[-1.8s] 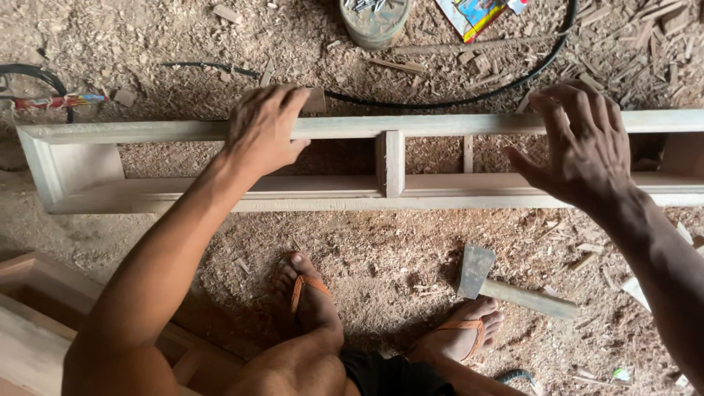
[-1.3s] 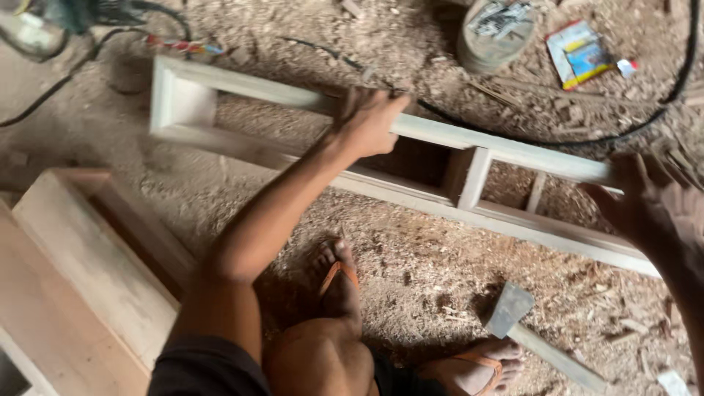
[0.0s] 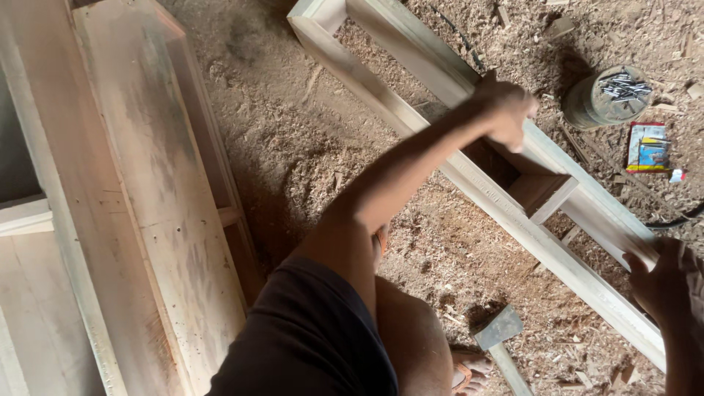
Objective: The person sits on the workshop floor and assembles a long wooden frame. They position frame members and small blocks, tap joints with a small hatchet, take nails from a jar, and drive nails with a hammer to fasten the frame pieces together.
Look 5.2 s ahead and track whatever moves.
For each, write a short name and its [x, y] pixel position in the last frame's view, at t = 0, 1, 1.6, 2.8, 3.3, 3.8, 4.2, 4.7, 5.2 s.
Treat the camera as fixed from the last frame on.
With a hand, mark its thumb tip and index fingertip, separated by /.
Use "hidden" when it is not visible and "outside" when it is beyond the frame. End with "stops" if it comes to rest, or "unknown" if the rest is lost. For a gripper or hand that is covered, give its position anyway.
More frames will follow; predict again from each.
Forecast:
long wooden frame with centre divider: [544, 198] [540, 222] [527, 269] [680, 250] [681, 246] [662, 258] [609, 278] [576, 301] [576, 303]
left hand: [543, 126]/[543, 106] [523, 182]/[551, 152] [478, 273]/[566, 241] outside outside outside [679, 315]/[665, 265] [604, 288]/[615, 282] [620, 276]/[625, 275]
right hand: [619, 246]/[657, 238] [665, 302]/[684, 299] [642, 372]/[648, 329] unknown

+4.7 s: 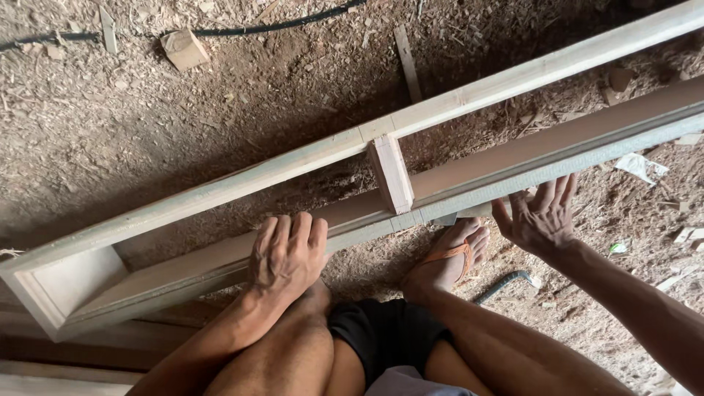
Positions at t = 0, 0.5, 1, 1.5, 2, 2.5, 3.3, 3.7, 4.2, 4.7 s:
long wooden frame with centre divider: [391, 174] [393, 175] [397, 175] [391, 152] [356, 97] [363, 109] stops
small hatchet with wooden handle: [468, 215] [468, 215] [468, 215] [468, 215] [468, 215] [468, 215] [454, 213] [457, 213] [477, 179] [414, 125]
steel nail: hidden hidden hidden hidden hidden hidden hidden [348, 127] [373, 185] [377, 176]
left hand: [317, 240]/[308, 238] [310, 224]/[306, 227] [296, 209]/[290, 218] [317, 211]/[288, 192] [280, 80]/[248, 96] outside outside [350, 152]/[353, 147] [380, 215]/[373, 205] [368, 196]/[373, 197]
right hand: [493, 206]/[508, 175] [490, 194]/[503, 165] [489, 187]/[490, 167] [479, 178]/[500, 154] [492, 132]/[529, 79] [466, 213]/[475, 196] [493, 230]/[496, 214] [475, 257]/[470, 230] [488, 334]/[493, 310] [424, 300]/[443, 265]

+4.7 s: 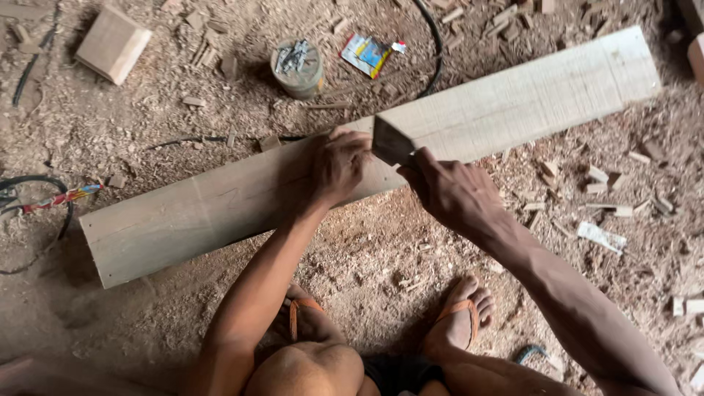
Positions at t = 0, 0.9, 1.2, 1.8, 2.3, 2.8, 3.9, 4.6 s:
small hatchet with wooden handle: [405, 154] [584, 84] [406, 144] [409, 134] [425, 133] [422, 117] [421, 178] [507, 131]
left hand: [373, 143]/[376, 146] [325, 90]/[322, 102] [318, 103]/[317, 113] [325, 92]/[322, 102] [318, 96]/[310, 102] [320, 106]/[313, 106] [326, 116]/[318, 103] [390, 126]/[362, 85]
right hand: [407, 173]/[418, 161] [548, 91]/[539, 64] [415, 172]/[416, 156] [432, 168]/[435, 169] [425, 173]/[429, 172] [424, 154]/[433, 156] [435, 208]/[441, 206] [518, 190]/[521, 183]

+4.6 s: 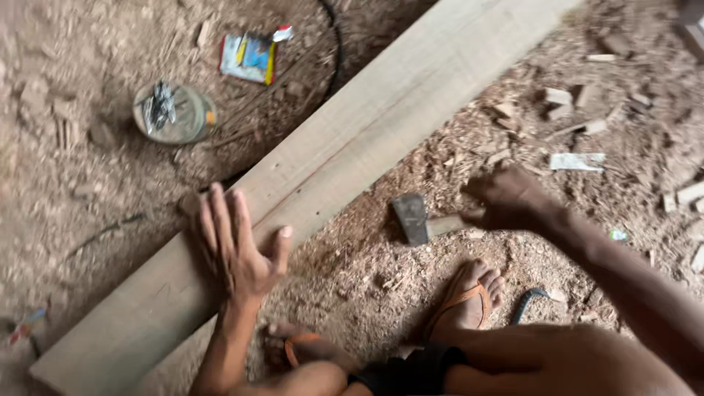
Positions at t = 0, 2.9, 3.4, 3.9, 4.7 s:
long wooden frame with centre divider: [303, 185] [247, 174] [111, 339] outside outside
left hand: [284, 232]/[235, 193] [231, 210]/[230, 209] outside outside outside

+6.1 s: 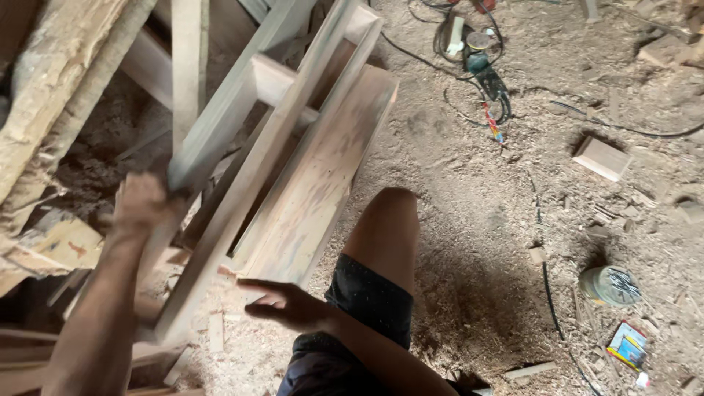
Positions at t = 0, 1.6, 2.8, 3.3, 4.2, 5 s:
long wooden frame with centre divider: [280, 93] [281, 96] [236, 68] [260, 104] [303, 101] [312, 110]
left hand: [189, 196]/[163, 184] [416, 271]/[431, 256] [125, 237]/[98, 264] [190, 270]/[171, 212] [234, 279]/[221, 243] [264, 299]/[236, 257]
right hand: [247, 312]/[237, 282] [280, 329]/[284, 294] [240, 116]/[250, 130] [286, 138]/[288, 134] [305, 190]/[312, 191] [325, 125]/[332, 131]

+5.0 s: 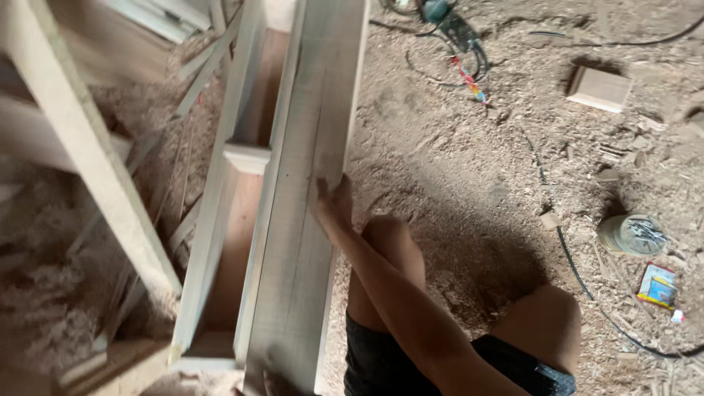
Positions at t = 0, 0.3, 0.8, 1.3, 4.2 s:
long wooden frame with centre divider: [306, 176] [282, 152] [301, 155] [276, 173] hidden
left hand: [317, 373]/[274, 345] [295, 351]/[254, 324] [298, 348]/[257, 330] [366, 257]/[357, 235] outside
right hand: [321, 177]/[328, 174] [301, 153]/[315, 146] [319, 163]/[324, 156] [554, 362]/[576, 346] outside

